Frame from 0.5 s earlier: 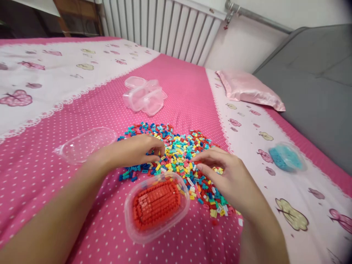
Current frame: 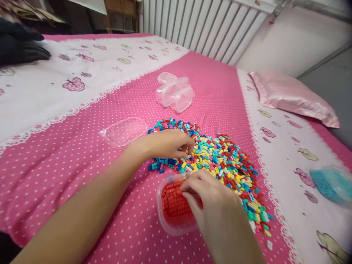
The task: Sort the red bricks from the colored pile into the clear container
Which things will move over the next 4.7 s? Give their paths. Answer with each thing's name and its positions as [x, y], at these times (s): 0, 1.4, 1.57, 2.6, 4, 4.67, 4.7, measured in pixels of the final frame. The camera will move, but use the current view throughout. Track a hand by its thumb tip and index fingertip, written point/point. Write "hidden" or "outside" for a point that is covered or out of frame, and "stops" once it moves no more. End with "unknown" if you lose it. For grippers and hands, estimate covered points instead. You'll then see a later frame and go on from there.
left hand: [185, 155]/[188, 156] [185, 155]/[188, 156] [185, 154]/[189, 155] [183, 153]/[186, 154] [202, 156]/[202, 156] [201, 155]/[199, 156] [201, 155]/[199, 156]
right hand: [192, 191]/[183, 196] [190, 188]/[184, 194] [190, 188]/[184, 193] [187, 192]/[185, 192] [233, 178]/[230, 172] [233, 177]/[227, 171] [234, 178]/[227, 171]

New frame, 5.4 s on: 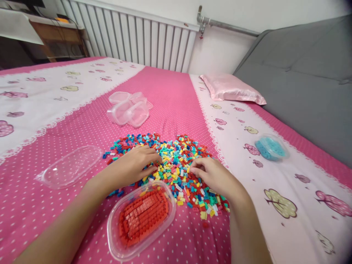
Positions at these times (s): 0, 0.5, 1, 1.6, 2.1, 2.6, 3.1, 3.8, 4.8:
small red brick: hidden hidden [188, 172] [180, 167] [148, 198] [146, 203] stops
right hand: [192, 168]/[192, 176] [198, 176]/[189, 171] [194, 176]/[187, 174] [182, 169]/[177, 169] [156, 196]/[150, 201] [151, 198]/[150, 204] [147, 194]/[148, 207] stops

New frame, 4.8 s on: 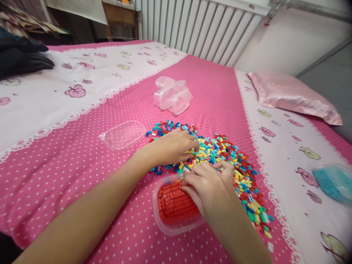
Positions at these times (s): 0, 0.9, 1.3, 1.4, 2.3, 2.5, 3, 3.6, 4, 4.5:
small red brick: hidden hidden hidden hidden hidden hidden hidden [244, 167] [207, 178] [189, 188]
right hand: [185, 178]/[184, 187] [186, 180]/[186, 188] [185, 179]/[184, 187] [185, 179]/[184, 188] [189, 180]/[185, 188] [188, 180]/[185, 188] [245, 164]/[244, 166] [249, 172]/[240, 163] [209, 176]/[209, 182] [191, 191]/[192, 196]

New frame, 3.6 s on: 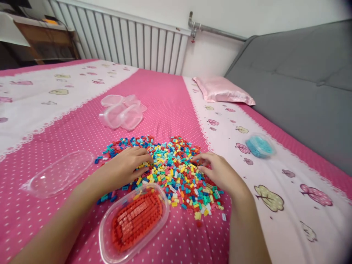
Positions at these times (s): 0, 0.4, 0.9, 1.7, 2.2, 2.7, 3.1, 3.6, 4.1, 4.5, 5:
small red brick: [195, 164] [157, 190] [150, 206] hidden hidden hidden hidden hidden hidden hidden hidden
right hand: [200, 167]/[192, 161] [160, 187]/[159, 194] [152, 208]/[153, 213] [156, 192]/[154, 204] [154, 196]/[152, 203] [151, 199]/[149, 204] [151, 201]/[148, 204] [159, 202]/[151, 208] [155, 205]/[152, 211] [191, 166]/[185, 169] [201, 168]/[193, 163]

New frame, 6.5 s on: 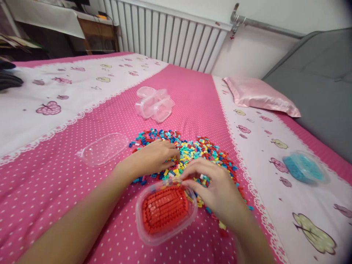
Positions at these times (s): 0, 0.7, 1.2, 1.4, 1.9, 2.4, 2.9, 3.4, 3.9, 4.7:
small red brick: [180, 182] [176, 191] [175, 191] [175, 190] [175, 190] [173, 190] [174, 193] [172, 191] hidden hidden
right hand: [184, 179]/[181, 183] [182, 185]/[173, 192] [179, 185]/[173, 193] [179, 185]/[173, 191] [181, 186]/[174, 192] [183, 182]/[174, 191] [188, 188]/[174, 194] [189, 188]/[172, 187] [178, 189]/[162, 196] [170, 197]/[154, 207]

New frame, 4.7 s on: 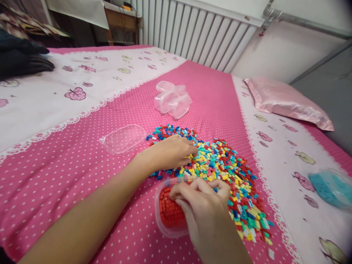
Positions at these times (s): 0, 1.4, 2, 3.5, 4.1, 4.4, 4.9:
right hand: [190, 194]/[173, 202] [193, 193]/[179, 199] [209, 191]/[198, 193] [201, 191]/[190, 195] [216, 185]/[206, 188] [250, 167]/[242, 162] [239, 183]/[232, 172]

